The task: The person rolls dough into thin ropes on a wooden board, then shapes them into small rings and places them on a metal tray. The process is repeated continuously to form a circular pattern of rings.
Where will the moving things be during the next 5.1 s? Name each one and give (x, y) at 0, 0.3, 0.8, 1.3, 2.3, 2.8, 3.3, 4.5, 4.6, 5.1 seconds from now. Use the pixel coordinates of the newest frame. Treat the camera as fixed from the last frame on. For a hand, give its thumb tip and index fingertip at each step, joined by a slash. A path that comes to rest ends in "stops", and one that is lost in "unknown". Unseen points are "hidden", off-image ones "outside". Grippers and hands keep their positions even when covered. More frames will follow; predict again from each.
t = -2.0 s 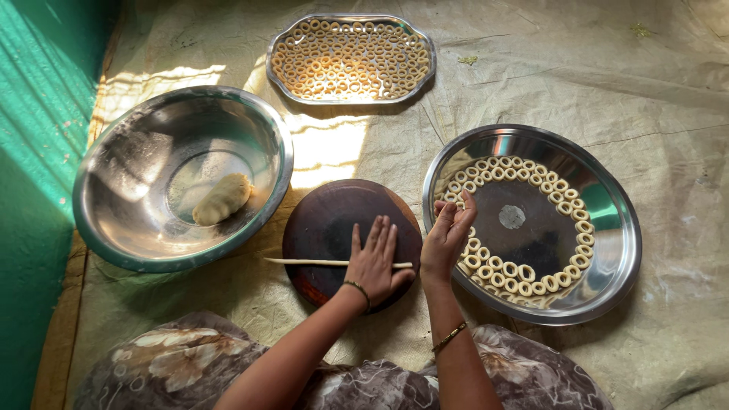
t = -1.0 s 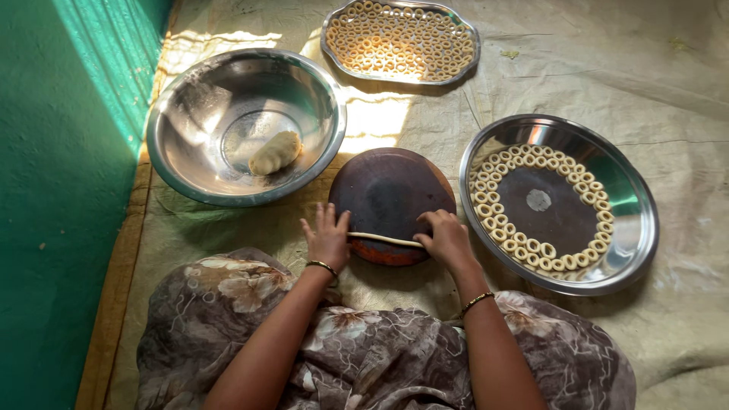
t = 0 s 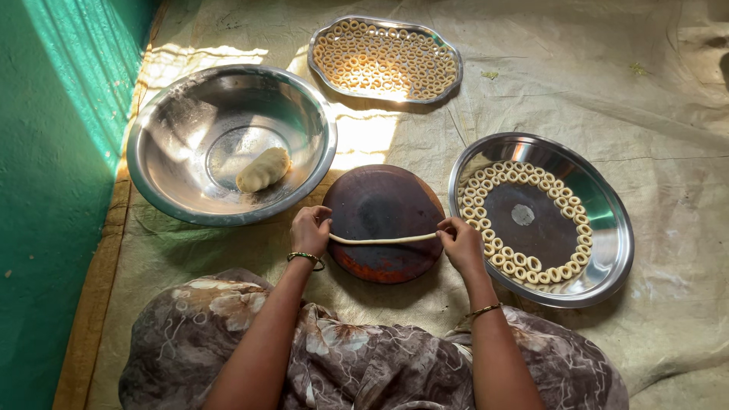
long thin dough rope: (383, 241) (383, 239) (385, 212) (391, 229) (390, 216) (405, 225) (427, 211) (366, 230) (365, 230) (377, 262)
short dough rope: hidden hidden hidden hidden hidden (372, 229) (382, 178) (377, 184) stops
left hand: (329, 219)/(329, 212) (327, 237)/(325, 222) (333, 218)/(331, 211) (390, 230)/(394, 222) (390, 219)/(393, 222) (382, 212)/(385, 218) (361, 164)/(370, 168) (416, 219)/(391, 183) (420, 229)/(397, 193) (425, 288)/(406, 245)
right hand: (439, 233)/(441, 228) (443, 228)/(445, 222) (442, 217)/(443, 210) (434, 207)/(433, 199) (389, 227)/(390, 210) (401, 216)/(401, 210) (431, 197)/(432, 190) (440, 201)/(446, 193) stops

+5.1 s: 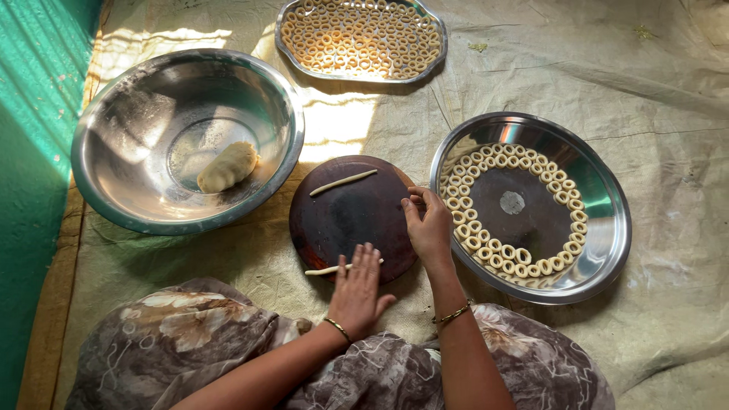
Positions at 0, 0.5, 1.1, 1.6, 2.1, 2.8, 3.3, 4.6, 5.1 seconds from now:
long thin dough rope: (343, 268) (348, 270) (355, 220) (350, 226) (359, 258) (348, 224) (356, 261) (361, 260) (353, 220)
left hand: (395, 293)/(374, 248) (322, 274)/(323, 269) (361, 241)/(339, 205) (405, 219)/(380, 178) (417, 294)/(395, 244) (415, 214)/(404, 173) (412, 298)/(402, 245) (400, 296)/(389, 246) (388, 206)/(367, 162)
right hand: (405, 201)/(411, 193) (377, 263)/(374, 258) (408, 216)/(414, 207) (418, 199)/(424, 193) (413, 199)/(419, 193) (413, 198)/(418, 193) (409, 201)/(414, 197) (403, 203)/(408, 198) (403, 203)/(408, 196)

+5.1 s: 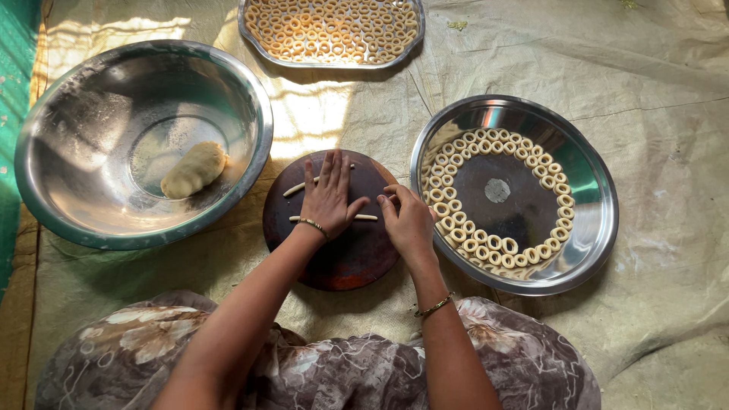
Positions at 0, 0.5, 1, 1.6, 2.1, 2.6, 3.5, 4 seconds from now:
long thin dough rope: (333, 218) (337, 259) (339, 218) (337, 254) (335, 225) (339, 247) (325, 224) (331, 255)
left hand: (368, 201)/(345, 157) (360, 312)/(345, 259) (355, 213)/(331, 173) (354, 303)/(333, 251) (337, 229)/(313, 188) (340, 287)/(318, 242) (367, 201)/(348, 156) (392, 278)/(374, 230)

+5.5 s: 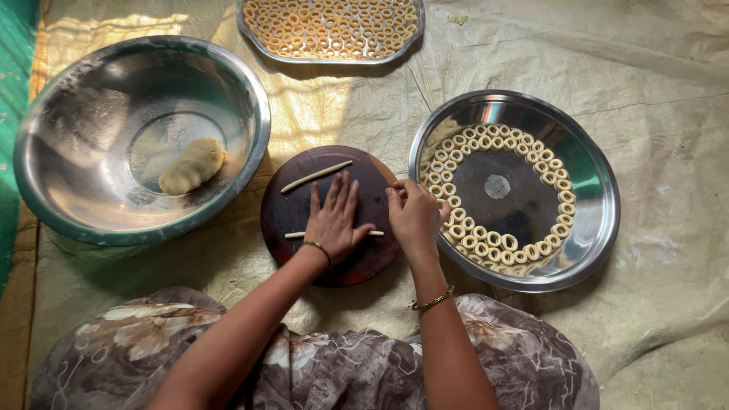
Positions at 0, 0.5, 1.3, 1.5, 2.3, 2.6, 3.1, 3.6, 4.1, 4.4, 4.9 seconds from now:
long thin dough rope: (334, 233) (336, 244) (343, 219) (346, 222) (351, 239) (346, 219) (344, 240) (345, 256) (339, 227) (336, 228) (349, 210)
left hand: (373, 226)/(353, 181) (377, 249)/(362, 201) (358, 197)/(339, 156) (361, 209)/(343, 165) (363, 266)/(344, 221) (358, 217)/(339, 177) (357, 257)/(337, 212) (351, 304)/(330, 252) (349, 240)/(326, 197) (333, 262)/(305, 219) (311, 319)/(279, 269)
right hand: (389, 189)/(393, 190) (387, 196)/(391, 194) (384, 199)/(387, 199) (377, 210)/(385, 201) (376, 225)/(383, 212) (377, 217)/(385, 206) (375, 214)/(383, 205) (375, 219)/(383, 209) (374, 215)/(385, 201) (374, 220)/(383, 206) (376, 278)/(386, 252)

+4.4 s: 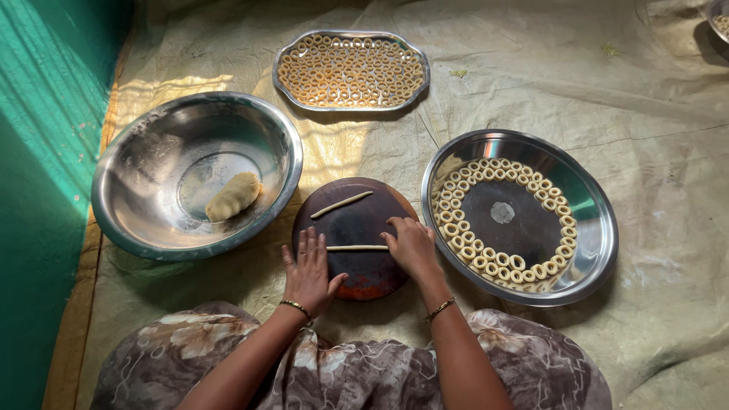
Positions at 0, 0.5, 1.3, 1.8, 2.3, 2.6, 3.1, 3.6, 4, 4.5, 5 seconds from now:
long thin dough rope: (347, 247) (357, 229) stops
left hand: (346, 275)/(320, 236) (328, 328)/(298, 280) (344, 366)/(341, 352) (332, 355)/(332, 344) (336, 353)/(335, 347) (332, 334)/(335, 332) (348, 298)/(344, 296) (360, 292)/(346, 289) (358, 294)/(355, 294) (351, 284)/(350, 280) (355, 285)/(353, 288)
right hand: (383, 235)/(391, 222) (387, 287)/(395, 263) (384, 369)/(383, 365) (364, 342)/(368, 345) (361, 369)/(361, 365) (362, 332)/(362, 324) (529, 138)/(606, 129) (433, 170)/(453, 156) (402, 178)/(424, 156) (414, 170)/(445, 146) (480, 154)/(526, 148)

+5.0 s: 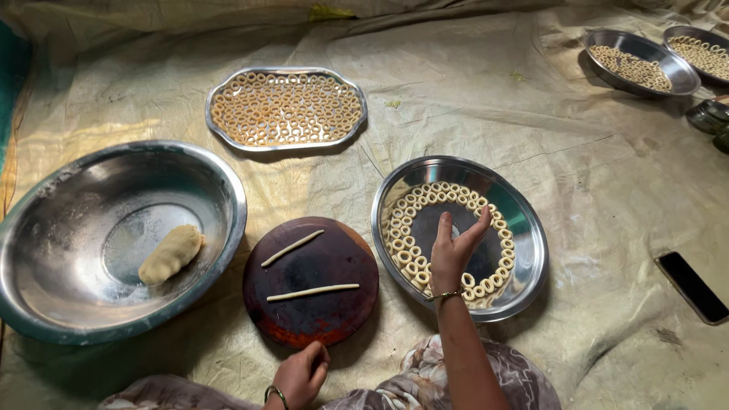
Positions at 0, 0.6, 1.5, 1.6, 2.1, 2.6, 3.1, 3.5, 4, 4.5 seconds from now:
left hand: (326, 363)/(323, 366) (329, 359)/(322, 344) (322, 355)/(314, 325) stops
right hand: (445, 214)/(487, 205) (448, 213)/(493, 206) (420, 224)/(476, 198) (420, 222)/(474, 197) (420, 220)/(469, 196) (417, 221)/(463, 197) (442, 220)/(489, 198) (480, 221)/(513, 205) (555, 228)/(580, 218) (500, 214)/(539, 209)

